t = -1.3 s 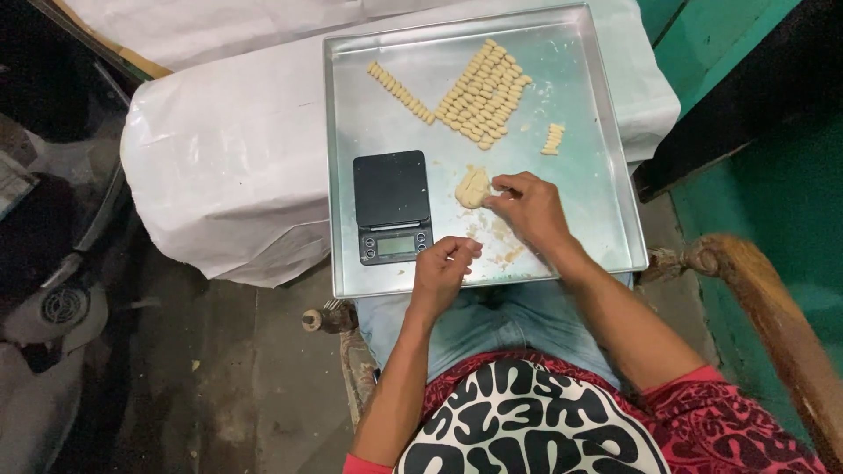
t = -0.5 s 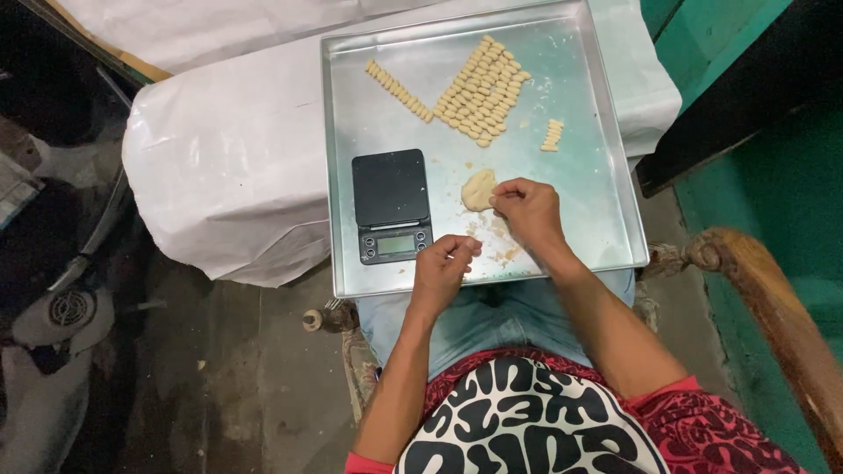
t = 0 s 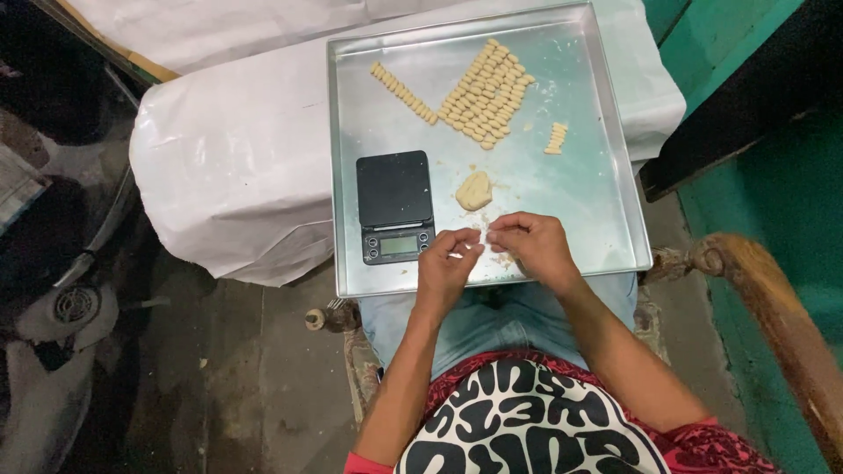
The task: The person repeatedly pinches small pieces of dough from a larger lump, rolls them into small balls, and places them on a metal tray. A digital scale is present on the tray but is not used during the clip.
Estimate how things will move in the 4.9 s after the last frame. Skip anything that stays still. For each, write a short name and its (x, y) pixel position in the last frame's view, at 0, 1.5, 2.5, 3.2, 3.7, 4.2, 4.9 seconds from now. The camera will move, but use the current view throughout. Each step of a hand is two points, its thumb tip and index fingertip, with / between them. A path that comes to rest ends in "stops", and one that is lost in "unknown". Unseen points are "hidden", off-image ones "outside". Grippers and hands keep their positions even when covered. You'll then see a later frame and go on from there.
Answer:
right hand: (492, 239)/(489, 226) (486, 234)/(484, 233) (486, 206)/(493, 196) (483, 236)/(473, 232) (483, 235)/(479, 227) (480, 242)/(478, 228) (480, 242)/(484, 228)

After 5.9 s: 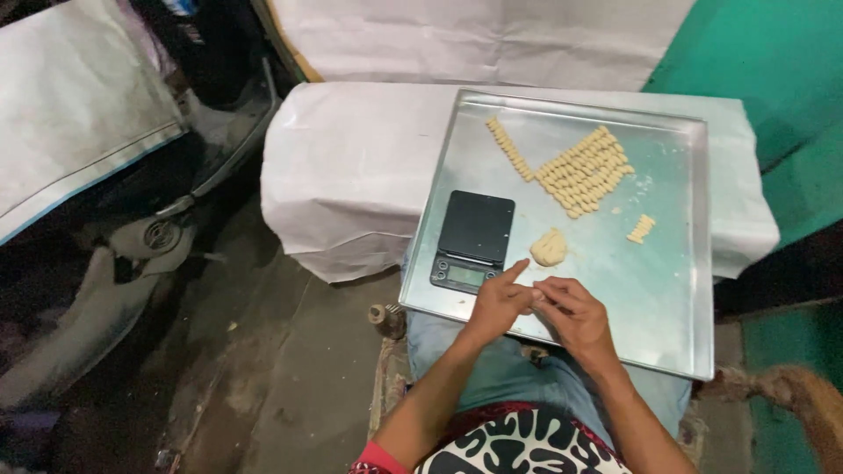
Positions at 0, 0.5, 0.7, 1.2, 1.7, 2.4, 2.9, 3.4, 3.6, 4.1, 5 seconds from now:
large dough lump: (549, 248) (549, 248) (549, 248) (549, 248) (549, 248) (549, 248) (549, 248) (549, 248) (549, 248) (549, 248) (534, 271)
small dough piece: (536, 294) (544, 295) (552, 291) (555, 281) (597, 274) hidden hidden (607, 263) (629, 246) stops
left hand: (537, 294)/(527, 260) (539, 289)/(534, 276) (543, 292)/(539, 279) (549, 302)/(547, 293) (546, 301)/(544, 291) (547, 301)/(546, 291) (549, 301)/(547, 292) (547, 301)/(547, 293) (548, 300)/(548, 292) (548, 300)/(547, 291) (537, 265)/(529, 255)
right hand: (535, 304)/(537, 284) (559, 291)/(556, 285) (562, 287)/(558, 285) (570, 286)/(563, 279) (595, 279)/(598, 265) (573, 292)/(601, 267) (575, 292)/(598, 267) (614, 268)/(618, 266) (640, 256)/(642, 254) (645, 249)/(645, 249) (544, 268)/(540, 258)

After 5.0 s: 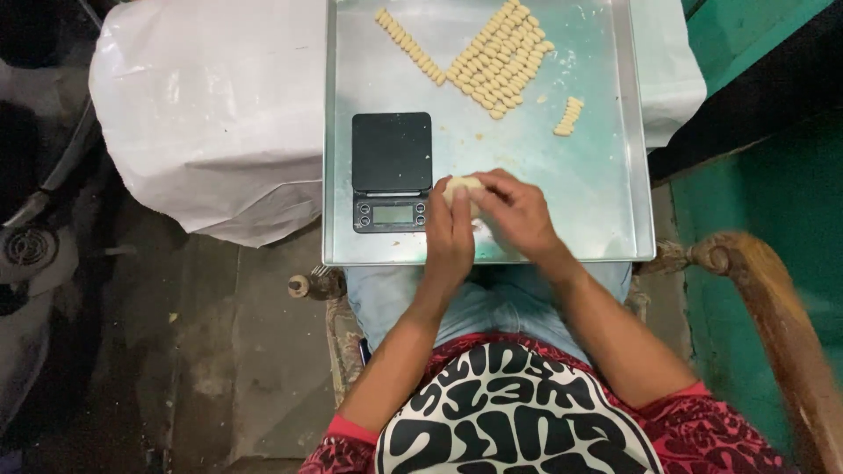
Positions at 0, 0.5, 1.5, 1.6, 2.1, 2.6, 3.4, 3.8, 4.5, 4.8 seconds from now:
large dough lump: (462, 192) (496, 202) (505, 210) (501, 213) (512, 213) (515, 189) (473, 126) (493, 139) (490, 150) (496, 140)
small dough piece: hidden hidden hidden hidden hidden hidden hidden hidden (502, 144) (475, 140)
left hand: (460, 190)/(451, 178) (498, 190)/(495, 198) (495, 182)/(507, 210) (517, 183)/(516, 199) (524, 205)/(508, 158) (516, 146)/(493, 170) (448, 186)/(441, 169) (467, 162)/(478, 112) (488, 146)/(499, 127) (486, 144)/(489, 103)
right hand: (469, 190)/(464, 178) (521, 168)/(477, 155) (530, 179)/(488, 169) (517, 187)/(479, 180) (544, 154)/(507, 167) (515, 152)/(486, 177) (462, 124)/(471, 78) (491, 146)/(496, 118) (504, 148)/(508, 139) (512, 150)/(512, 140)

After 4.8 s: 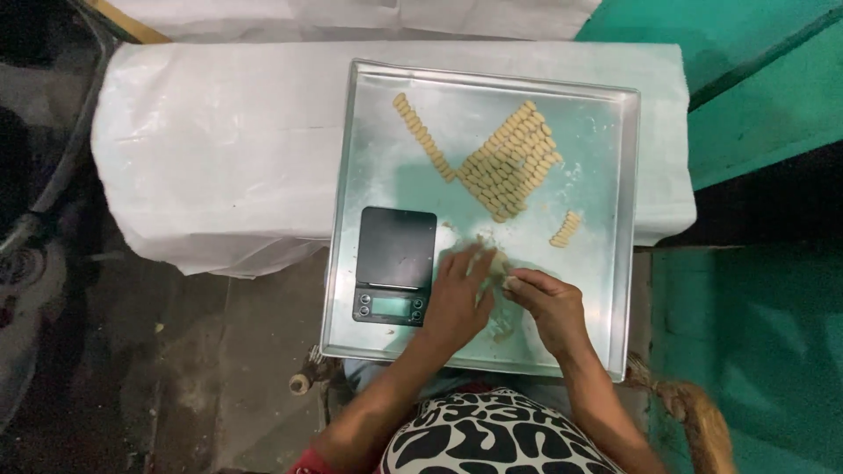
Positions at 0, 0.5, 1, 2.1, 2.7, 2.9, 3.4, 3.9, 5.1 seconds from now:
small dough piece: (477, 268) (435, 257) (391, 247) (483, 302) (487, 294) (483, 296) hidden hidden hidden
left hand: (489, 282)/(496, 248) (441, 275)/(441, 268) (390, 258)/(380, 243) (476, 294)/(484, 300) (477, 291)/(487, 292) (479, 291)/(485, 291) (484, 260)/(522, 245) (454, 285)/(486, 232) (480, 272)/(524, 256)
right hand: (511, 285)/(512, 274) (495, 287)/(496, 280) (491, 289)/(491, 282) (482, 307)/(483, 289) (489, 296)/(488, 284) (477, 305)/(481, 278) (508, 320)/(495, 217) (459, 278)/(497, 216) (532, 251)/(543, 202)

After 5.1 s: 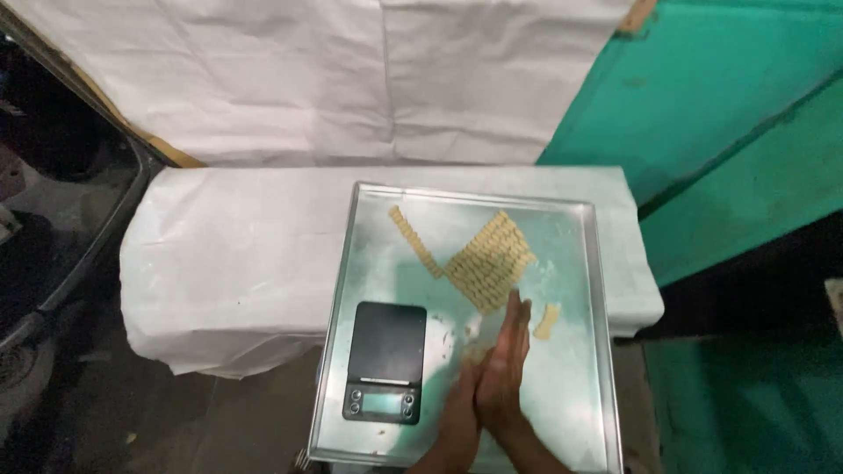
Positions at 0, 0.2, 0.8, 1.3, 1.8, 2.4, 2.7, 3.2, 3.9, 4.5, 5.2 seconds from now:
small dough piece: hidden hidden (531, 278) (530, 253) stops
small dough piece: hidden hidden hidden hidden hidden hidden (488, 357) (482, 370) (396, 339) (464, 380) (465, 379)
left hand: (462, 362)/(502, 346) (430, 336)/(475, 331) (472, 390)/(469, 365) (471, 400)/(473, 383) (479, 375)/(469, 345) (475, 369)/(481, 344) (480, 365)/(485, 347) (480, 374)/(480, 356) (392, 341)/(390, 329) (462, 387)/(460, 374) (461, 384)/(460, 377)
right hand: (505, 340)/(513, 297) (471, 355)/(477, 322) (535, 285)/(535, 280) (534, 250)/(533, 247) (507, 332)/(501, 321) (481, 361)/(483, 349) (491, 358)/(486, 352) (484, 374)/(484, 361) (467, 384)/(466, 368) (467, 385)/(466, 374) (466, 388)/(469, 376)

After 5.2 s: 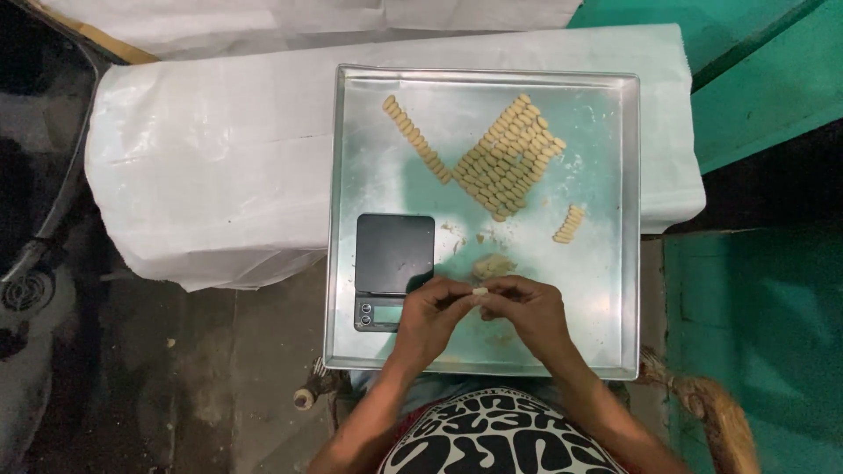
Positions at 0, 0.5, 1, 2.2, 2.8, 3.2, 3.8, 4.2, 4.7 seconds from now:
small dough piece: (479, 291) (493, 311) (482, 291) hidden hidden hidden hidden hidden (459, 297)
left hand: (476, 298)/(475, 289) (490, 301)/(491, 318) (483, 290)/(481, 285) (503, 311)/(513, 305) (432, 308)/(491, 261) (429, 308)/(475, 239) (439, 294)/(475, 240) (442, 285)/(496, 269) (416, 252)/(476, 233)
right hand: (481, 299)/(484, 286) (489, 316)/(485, 298) (486, 305)/(483, 282) (511, 292)/(502, 244) (483, 374)/(475, 258) (488, 421)/(475, 292) (502, 349)/(503, 229) (479, 326)/(482, 234) (458, 306)/(454, 285)

